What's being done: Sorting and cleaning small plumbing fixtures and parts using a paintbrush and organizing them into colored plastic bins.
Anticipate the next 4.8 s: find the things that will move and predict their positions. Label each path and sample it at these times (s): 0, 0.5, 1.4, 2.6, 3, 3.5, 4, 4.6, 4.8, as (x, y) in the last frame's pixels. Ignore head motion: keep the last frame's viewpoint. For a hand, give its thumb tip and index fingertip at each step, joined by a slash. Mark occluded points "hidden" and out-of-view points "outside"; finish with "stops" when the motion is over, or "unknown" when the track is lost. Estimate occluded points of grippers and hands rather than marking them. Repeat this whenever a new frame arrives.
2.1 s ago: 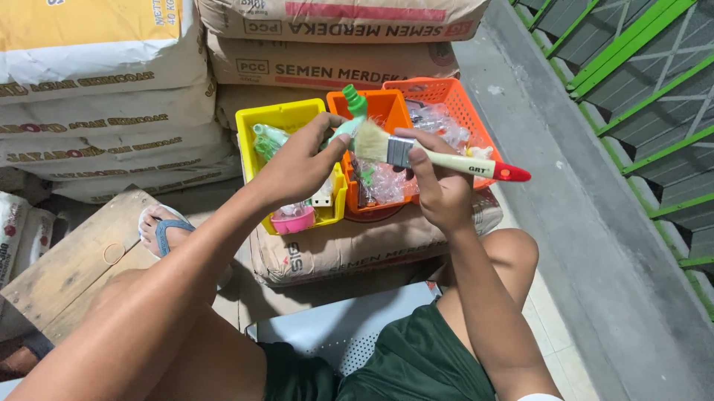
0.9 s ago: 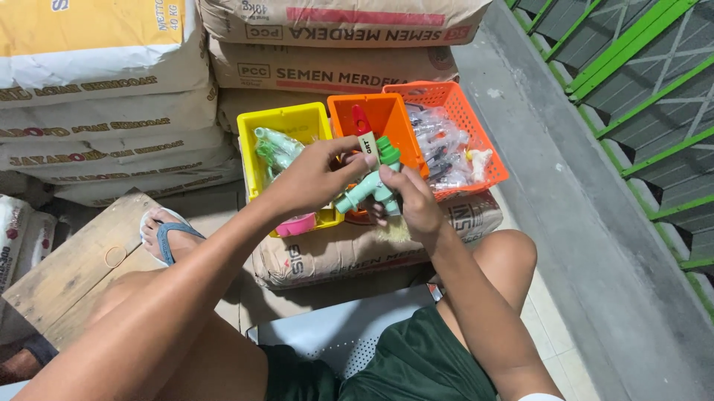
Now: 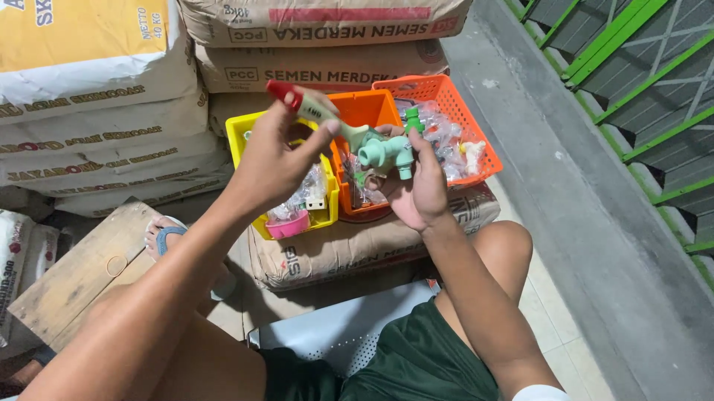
paintbrush with red-tipped cream handle: (320, 113) (303, 111) (300, 114) (284, 109) (282, 109) (291, 115) (295, 113) (301, 119) (314, 127)
mint green plastic tap with green nozzle: (390, 149) (404, 136) (383, 143) (387, 134) (394, 132) (389, 144) (398, 134) (405, 127) (405, 128)
left hand: (336, 123)/(335, 103) (324, 118)/(329, 106) (317, 111)/(320, 118) (302, 107)/(307, 118) (302, 107)/(306, 118) (306, 110)/(316, 119) (310, 110)/(316, 122) (319, 128)/(323, 124) (331, 133)/(339, 127)
right hand: (411, 129)/(379, 128) (426, 122)/(397, 115) (381, 157)/(381, 139) (389, 154)/(401, 135) (392, 155)/(408, 138) (374, 167)/(390, 149) (389, 156)/(400, 141) (403, 143)/(403, 118) (402, 141)/(393, 124)

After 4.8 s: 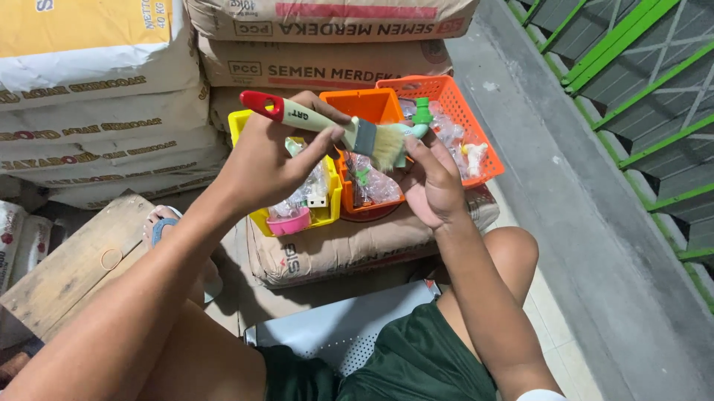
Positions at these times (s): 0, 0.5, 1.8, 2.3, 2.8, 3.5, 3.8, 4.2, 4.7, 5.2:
paintbrush with red-tipped cream handle: (324, 124) (321, 119) (327, 124) (286, 95) (267, 95) (284, 163) (292, 169) (309, 166) (314, 170) (321, 146)
mint green plastic tap with green nozzle: (412, 128) (416, 134) (369, 178) (379, 172) (402, 166) (401, 178) (396, 191) (396, 192) (400, 175) (409, 145)
left hand: (341, 130)/(348, 125) (339, 130)/(346, 117) (343, 130)/(355, 126) (302, 102)/(308, 97) (287, 97)/(290, 99) (298, 167)/(287, 131) (300, 164)/(291, 120) (301, 168)/(304, 130) (309, 149)/(304, 119) (383, 193)/(387, 149)
right hand: (408, 141)/(400, 123) (413, 137)/(404, 128) (381, 160)/(370, 150) (390, 157)/(386, 179) (408, 143)/(391, 153) (396, 193)/(404, 167) (386, 211)/(404, 192) (390, 211)/(407, 194) (389, 194)/(410, 184) (392, 156)/(396, 158)

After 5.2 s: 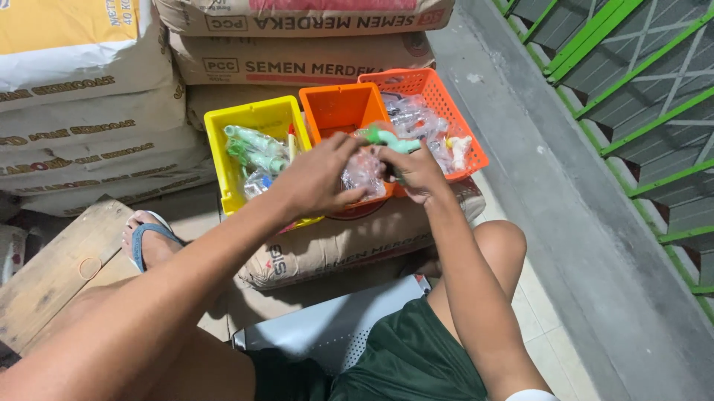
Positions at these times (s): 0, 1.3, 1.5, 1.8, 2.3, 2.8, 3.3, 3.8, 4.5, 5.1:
mint green plastic tap with green nozzle: (390, 140) (376, 132) (374, 130) (372, 134) (369, 160) (371, 157) (377, 157) (369, 129) (365, 121) (360, 112)
small clear plastic bag: (363, 169) (344, 136) (342, 135) (341, 136) (353, 137) (362, 136) (362, 147) (358, 117) (347, 106) (340, 102)
left hand: (365, 190)/(368, 145) (345, 140)/(344, 138) (346, 137)/(339, 140) (342, 140)/(341, 144) (349, 134)/(348, 136) (356, 147)/(357, 143) (368, 140)/(363, 142) (350, 129)/(348, 120) (353, 131)/(345, 122) (337, 121)/(341, 120)
right hand: (374, 152)/(377, 154) (375, 141)/(380, 131) (375, 140)/(374, 146) (371, 141)/(372, 151) (358, 164)/(353, 137) (365, 171)/(362, 126) (376, 169)/(368, 149) (370, 146)/(377, 133) (374, 146)/(381, 136) (367, 133)/(371, 129)

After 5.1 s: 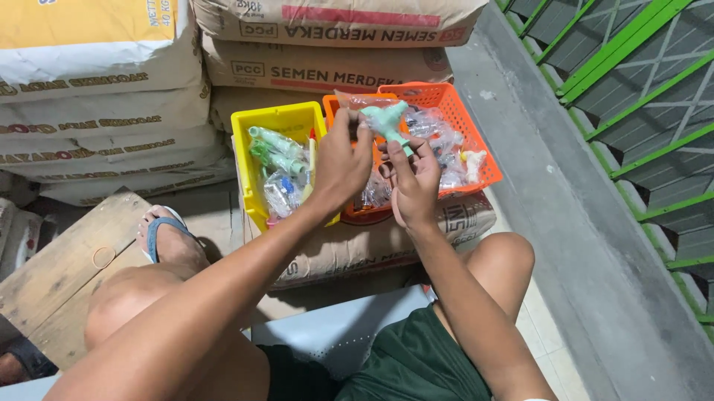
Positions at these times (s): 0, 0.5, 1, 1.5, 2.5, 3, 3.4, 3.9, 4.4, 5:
mint green plastic tap with green nozzle: (386, 121) (382, 120) (378, 147) (379, 153) (386, 180) (378, 162) (385, 154) (376, 162) (374, 158) (364, 161)
small clear plastic bag: (368, 111) (369, 116) (372, 138) (374, 158) (389, 168) (388, 159) (390, 146) (383, 158) (376, 155) (369, 158)
left hand: (364, 129)/(367, 128) (383, 152)/(388, 144) (394, 143)/(390, 144) (383, 120)/(383, 123) (400, 180)/(397, 158) (382, 176)/(383, 155) (380, 173)/(382, 151) (370, 181)/(378, 156) (367, 176)/(375, 152) (360, 178)/(367, 154)
right hand: (392, 142)/(394, 138) (388, 150)/(394, 129) (377, 159)/(378, 158) (384, 160)/(383, 138) (422, 139)/(422, 135) (413, 151)/(402, 167) (412, 135)/(410, 144) (402, 144)/(396, 161) (405, 146)/(401, 146) (397, 167)/(389, 157)

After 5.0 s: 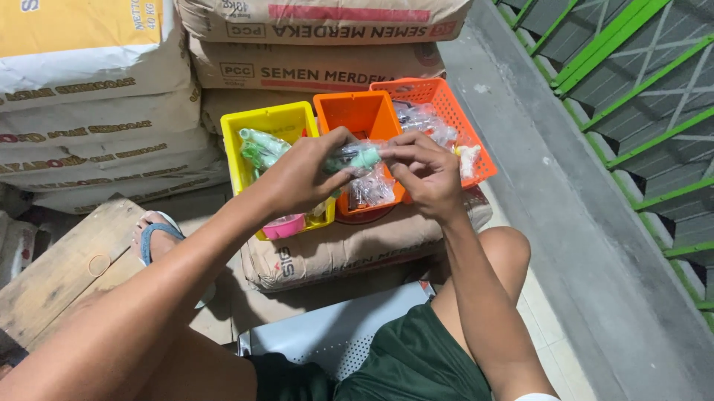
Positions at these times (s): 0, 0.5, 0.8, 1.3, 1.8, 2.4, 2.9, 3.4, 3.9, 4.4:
mint green plastic tap with green nozzle: (355, 159) (353, 156) (347, 158) (356, 157) (359, 157) (476, 98) (448, 134) (452, 128) (450, 136) (450, 136)
small clear plastic bag: (360, 156) (358, 153) (349, 157) (358, 155) (362, 156) (481, 97) (449, 133) (452, 128) (450, 136) (450, 136)
mint green tap in clear wrapper: (266, 147) (266, 147) (266, 147) (266, 147) (266, 147) (266, 147) (266, 147) (266, 147) (284, 156) (284, 158)
left hand: (352, 176)/(358, 152) (351, 170)/(359, 150) (346, 176)/(358, 148) (354, 175)/(366, 147) (359, 175)/(363, 147) (305, 163)/(296, 118) (291, 168)/(291, 152) (253, 147)/(256, 129) (258, 159)/(270, 140) (270, 172)/(279, 147)
right hand: (390, 164)/(380, 155) (386, 152)/(384, 151) (374, 168)/(366, 154) (383, 151)/(383, 150) (379, 158)/(393, 130) (497, 104)/(503, 99) (451, 162)/(454, 138) (455, 143)/(464, 117) (404, 143)/(402, 116) (308, 195)/(295, 185)

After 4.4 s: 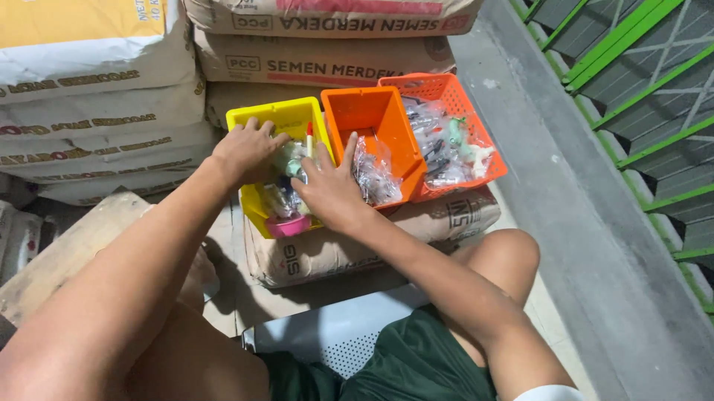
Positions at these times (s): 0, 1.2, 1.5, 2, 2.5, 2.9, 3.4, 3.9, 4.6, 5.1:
paintbrush with red-tipped cream handle: (309, 154) (374, 168) (382, 182) stops
mint green tap in clear wrapper: (288, 157) (298, 153) (310, 133) (355, 168) (363, 166) (374, 158) stops
left hand: (272, 169)/(283, 143) (297, 159)/(296, 145) (311, 124)/(306, 114) (354, 172)/(359, 140) (357, 179)/(364, 160) (361, 166)/(372, 145) (358, 169)/(367, 148) (382, 159)/(375, 149) (382, 141)/(371, 135) (374, 146)/(372, 140)
right hand: (311, 194)/(298, 184) (379, 199)/(367, 155) (373, 171)/(380, 130) (375, 152)/(375, 148) (384, 152)/(384, 145) (398, 147)/(391, 151) (393, 150)/(389, 147) (390, 155)/(385, 145) (398, 149)/(399, 148) (394, 149)/(377, 142)

